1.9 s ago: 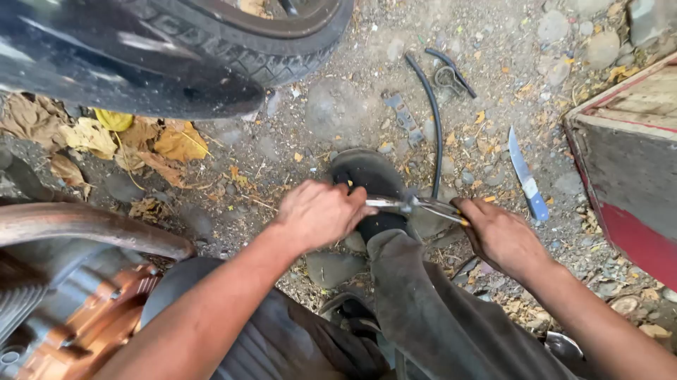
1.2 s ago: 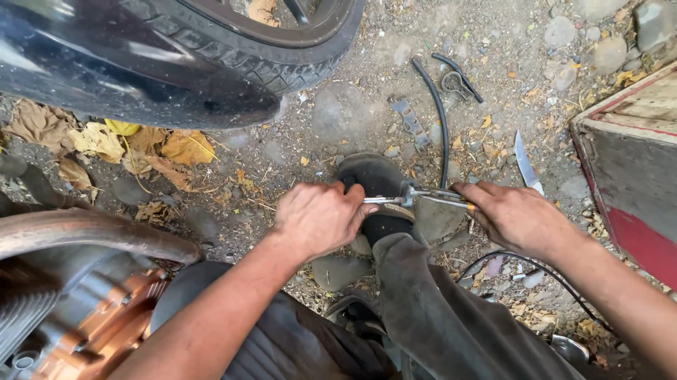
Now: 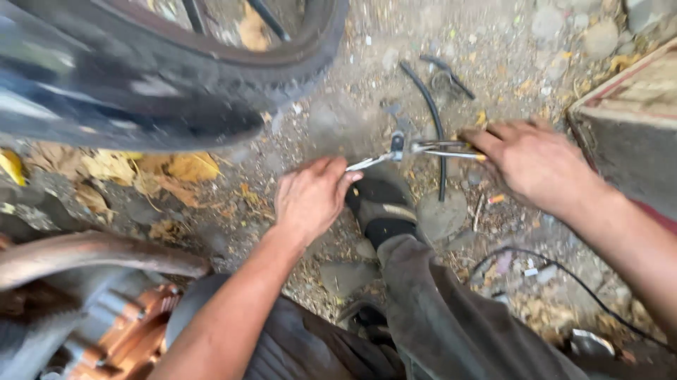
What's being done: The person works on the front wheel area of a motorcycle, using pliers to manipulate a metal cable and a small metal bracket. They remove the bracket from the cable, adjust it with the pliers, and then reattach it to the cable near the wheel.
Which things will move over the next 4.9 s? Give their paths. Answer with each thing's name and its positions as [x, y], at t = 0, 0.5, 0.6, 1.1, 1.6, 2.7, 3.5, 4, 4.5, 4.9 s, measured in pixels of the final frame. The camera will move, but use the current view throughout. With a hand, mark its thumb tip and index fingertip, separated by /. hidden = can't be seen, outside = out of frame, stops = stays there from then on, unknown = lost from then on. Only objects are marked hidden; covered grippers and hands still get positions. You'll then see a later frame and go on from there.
silver slip-joint pliers: [363, 164] [371, 197] [374, 192] [348, 175] [325, 190] stops
pincers with maroon and yellow handles: [457, 150] [448, 153] [452, 147] [454, 144] [463, 146] [477, 247] [414, 228] [494, 190] [493, 257] [502, 260]
small bent metal bracket: [398, 146] [403, 190] [407, 187] [402, 153] [400, 172] [381, 249] [348, 189] [412, 191] [456, 212] [457, 214]
left hand: [358, 175]/[338, 182] [380, 204]/[374, 198] [374, 194]/[371, 190] [345, 195]/[343, 179] [382, 185]/[392, 172] [385, 250]/[390, 233] [357, 209]/[332, 178] [411, 205]/[415, 193] [438, 219]/[451, 211] [451, 220]/[451, 217]
right hand: [477, 156]/[474, 137] [426, 186]/[407, 174] [425, 174]/[410, 167] [421, 159]/[420, 151] [408, 199]/[419, 154] [393, 280]/[419, 229] [418, 257]/[398, 222] [489, 216]/[492, 196] [493, 274]/[494, 253] [482, 274]/[490, 257]

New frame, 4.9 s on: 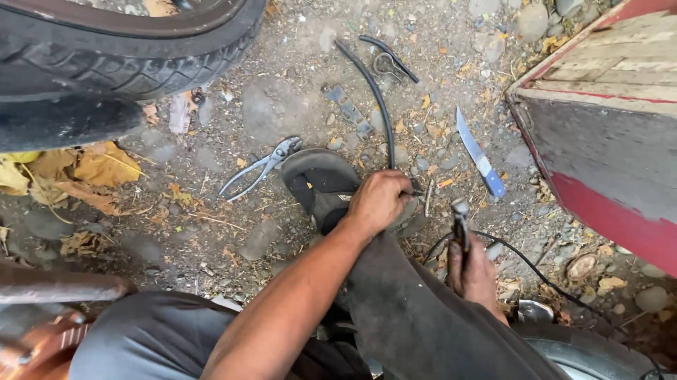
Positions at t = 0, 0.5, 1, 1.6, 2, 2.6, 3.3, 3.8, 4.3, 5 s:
pincers with maroon and yellow handles: [462, 232] [424, 207] [461, 211] [445, 210] [463, 218] [461, 208] [466, 181] [397, 159] [416, 137] [426, 194]
small bent metal bracket: [415, 192] [410, 184] [419, 189] [420, 184] [415, 184] [414, 187] [408, 201] [351, 178] [316, 208] [282, 222]
left hand: [409, 199]/[409, 196] [408, 200]/[408, 198] [406, 200]/[405, 197] [409, 196]/[402, 198] [407, 194]/[401, 196] [407, 194]/[403, 195] [401, 211]/[403, 201] [357, 203]/[340, 156] [321, 210]/[311, 188] [273, 222]/[271, 209]
right hand: [445, 249]/[450, 231] [424, 235]/[427, 224] [452, 235]/[450, 226] [428, 229]/[431, 229] [439, 231]/[440, 230] [441, 220]/[439, 219] [426, 209]/[447, 195] [365, 207]/[378, 170] [339, 245]/[349, 172] [317, 238]/[327, 200]

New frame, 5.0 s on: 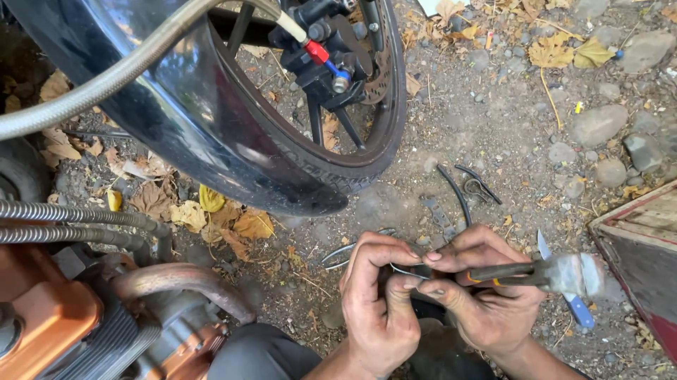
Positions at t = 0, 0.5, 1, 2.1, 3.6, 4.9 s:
pincers with maroon and yellow handles: [508, 275] [495, 225] [493, 257] [507, 291] [537, 248] [549, 277]
small bent metal bracket: [409, 271] [416, 238] [411, 238] [411, 255] [461, 245] [469, 289]
left hand: [411, 268]/[413, 260] [421, 255]/[410, 227] [411, 257]/[404, 224] [417, 271]/[412, 230] [468, 281]/[473, 231] [455, 300]/[481, 313]
right hand: [424, 289]/[436, 265] [442, 259]/[440, 222] [430, 263]/[433, 240] [419, 285]/[432, 258] [481, 244]/[481, 234] [492, 295]/[477, 276]

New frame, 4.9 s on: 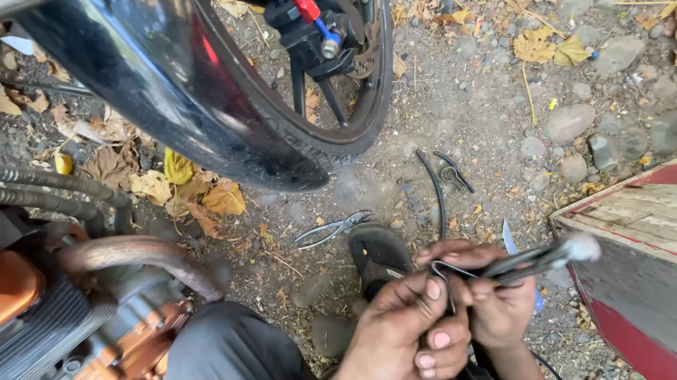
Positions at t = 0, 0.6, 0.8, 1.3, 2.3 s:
pincers with maroon and yellow handles: [524, 265] [514, 279] [512, 282] [484, 227] [424, 270]
small bent metal bracket: [444, 273] [446, 286] [455, 289] [407, 249] [363, 247]
left hand: [430, 283]/[455, 298] [445, 303]/[451, 322] [444, 307]/[452, 319] [411, 267]/[416, 271] [352, 233]/[366, 236]
right hand: [466, 280]/[453, 261] [455, 325]/[462, 279] [456, 340]/[474, 281] [468, 233]/[461, 220] [420, 295]/[423, 287]

